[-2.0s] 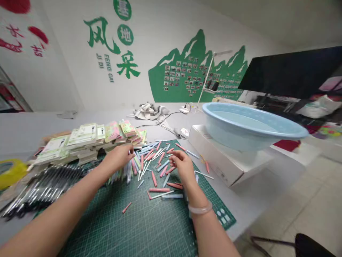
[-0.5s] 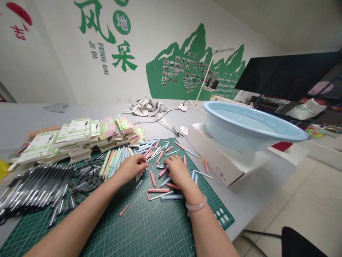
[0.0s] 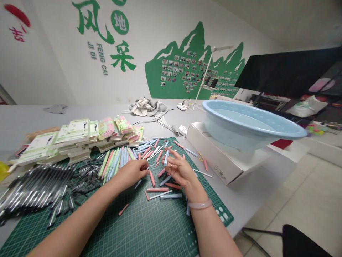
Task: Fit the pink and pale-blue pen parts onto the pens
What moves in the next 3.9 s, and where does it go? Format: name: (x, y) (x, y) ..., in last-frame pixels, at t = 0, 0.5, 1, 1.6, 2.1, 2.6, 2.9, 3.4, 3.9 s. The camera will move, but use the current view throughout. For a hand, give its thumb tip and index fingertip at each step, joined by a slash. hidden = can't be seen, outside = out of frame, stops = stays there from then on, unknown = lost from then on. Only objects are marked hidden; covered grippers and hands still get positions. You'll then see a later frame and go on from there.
pale-blue pen barrel: (166, 158) (167, 159) (169, 160) (167, 166) (171, 165) (168, 172) (168, 173) (167, 165) (165, 165)
left hand: (149, 171)/(147, 172) (150, 170)/(148, 171) (150, 166)/(146, 167) (147, 163)/(144, 162) (151, 166)/(152, 169) (153, 165)/(155, 164) (153, 163)/(157, 162) (151, 163)/(152, 163) (152, 167)/(153, 166)
right hand: (168, 160)/(168, 149) (168, 159)/(167, 154) (171, 155)/(175, 153) (168, 162)/(169, 156) (171, 160)/(173, 154) (159, 164)/(162, 161) (158, 163)/(161, 162) (159, 163)/(159, 161) (156, 166)/(158, 163)

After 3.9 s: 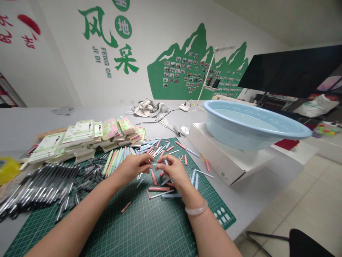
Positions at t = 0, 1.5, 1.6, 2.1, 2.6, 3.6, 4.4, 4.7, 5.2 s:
pale-blue pen barrel: (166, 164) (159, 160) (159, 160) (157, 159) (155, 160) (157, 158) (156, 161) (154, 161) (154, 158)
left hand: (153, 166)/(155, 165) (150, 157)/(148, 154) (149, 156)/(146, 153) (147, 152)/(144, 149) (149, 152)/(146, 149) (156, 153)/(156, 145) (157, 157)/(157, 146) (156, 157)/(157, 150) (149, 155)/(149, 151)
right hand: (157, 165)/(159, 163) (165, 158)/(165, 157) (165, 159)/(165, 158) (162, 161)/(163, 159) (160, 161)/(161, 160) (159, 162)/(155, 156) (157, 163)/(153, 158) (158, 161)/(153, 158) (154, 166)/(157, 155)

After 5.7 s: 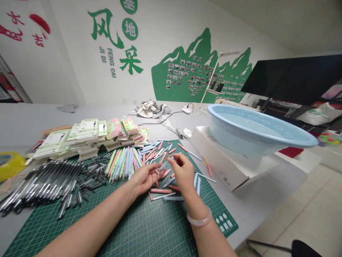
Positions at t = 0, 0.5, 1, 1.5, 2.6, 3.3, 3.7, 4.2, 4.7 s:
pale-blue pen barrel: (163, 165) (170, 165) (171, 164) (169, 164) (165, 161) (169, 159) (164, 161) (165, 166) (164, 168)
white pen refill: hidden hidden hidden hidden hidden hidden (159, 141) (163, 149) (162, 156)
left hand: (158, 165)/(160, 165) (163, 170)/(163, 166) (164, 170)/(160, 167) (163, 165)/(163, 164) (166, 150)/(168, 144) (154, 162)/(151, 163) (161, 141)/(159, 141) (163, 151)/(161, 154) (164, 146)/(165, 150)
right hand: (169, 158)/(170, 157) (177, 155)/(176, 157) (178, 156)/(179, 161) (174, 158)/(174, 162) (167, 161)/(164, 156) (168, 160)/(168, 157) (165, 163)/(164, 159) stops

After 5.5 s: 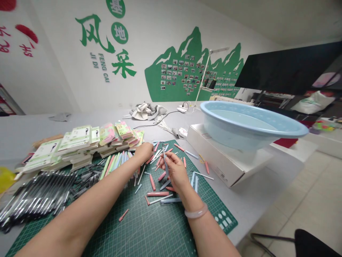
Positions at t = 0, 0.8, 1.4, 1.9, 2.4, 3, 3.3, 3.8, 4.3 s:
pale-blue pen barrel: (166, 166) (168, 167) (165, 170) (164, 171) (162, 172) (160, 178) stops
white pen refill: (164, 152) (166, 152) (162, 154) (161, 155) (160, 157) (154, 166) stops
left hand: (152, 152)/(153, 152) (150, 157)/(150, 156) (156, 143)/(155, 141) (156, 139)/(155, 137) (158, 155)/(158, 153) (147, 152)/(146, 152) (145, 151)/(145, 151) (147, 151)/(146, 152) (151, 155)/(151, 155)
right hand: (165, 158)/(163, 156) (167, 157)/(165, 155) (164, 160)/(163, 157) (162, 161)/(160, 158) (161, 161)/(159, 158) (154, 168)/(153, 167) stops

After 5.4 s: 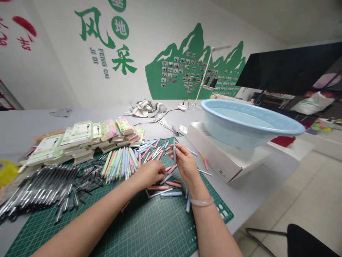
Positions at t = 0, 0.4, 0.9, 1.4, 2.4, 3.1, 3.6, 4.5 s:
pale-blue pen barrel: (175, 155) (173, 156) (168, 159) (165, 160) (163, 162) (160, 173) stops
pale-blue pen tube: (166, 179) (157, 161) (142, 130) (153, 131) (157, 146) (151, 149) (147, 148) (147, 145)
white pen refill: (174, 141) (171, 141) (165, 144) (161, 146) hidden (155, 160) stops
left hand: (163, 175)/(164, 176) (165, 174)/(165, 173) (149, 133)/(149, 132) (156, 128)/(156, 131) (161, 146)/(160, 148) (155, 151)/(156, 153) (153, 151)/(153, 153) (151, 141)/(150, 145)
right hand: (176, 149)/(173, 145) (173, 150)/(171, 146) (168, 153)/(164, 150) (165, 155)/(160, 152) (159, 160)/(162, 158) (156, 160)/(154, 164) (156, 160)/(151, 163) (156, 160)/(153, 158)

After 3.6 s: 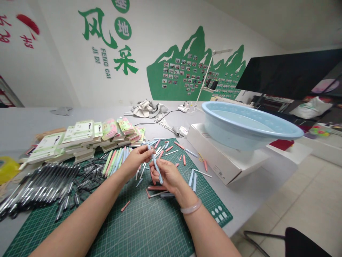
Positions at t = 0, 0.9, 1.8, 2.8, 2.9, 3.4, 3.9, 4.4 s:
pale-blue pen barrel: (159, 173) (161, 172) (163, 171) hidden hidden hidden (172, 163) (172, 163)
pale-blue pen tube: (150, 148) (150, 145) (144, 176) hidden hidden hidden hidden hidden
white pen refill: (154, 160) (155, 159) (158, 157) hidden hidden (141, 185) stops
left hand: (155, 151)/(155, 153) (153, 142)/(152, 146) (155, 152)/(155, 152) (149, 172)/(146, 174) (150, 173)/(146, 174) (146, 166)/(147, 167) (154, 166)/(157, 167) (152, 167)/(153, 166)
right hand: (157, 160)/(152, 163) (158, 161)/(154, 159) (160, 158)/(157, 157) (159, 167)/(159, 170) (158, 166)/(158, 169) (168, 160)/(163, 159) (169, 156)/(167, 157) (170, 157)/(169, 156)

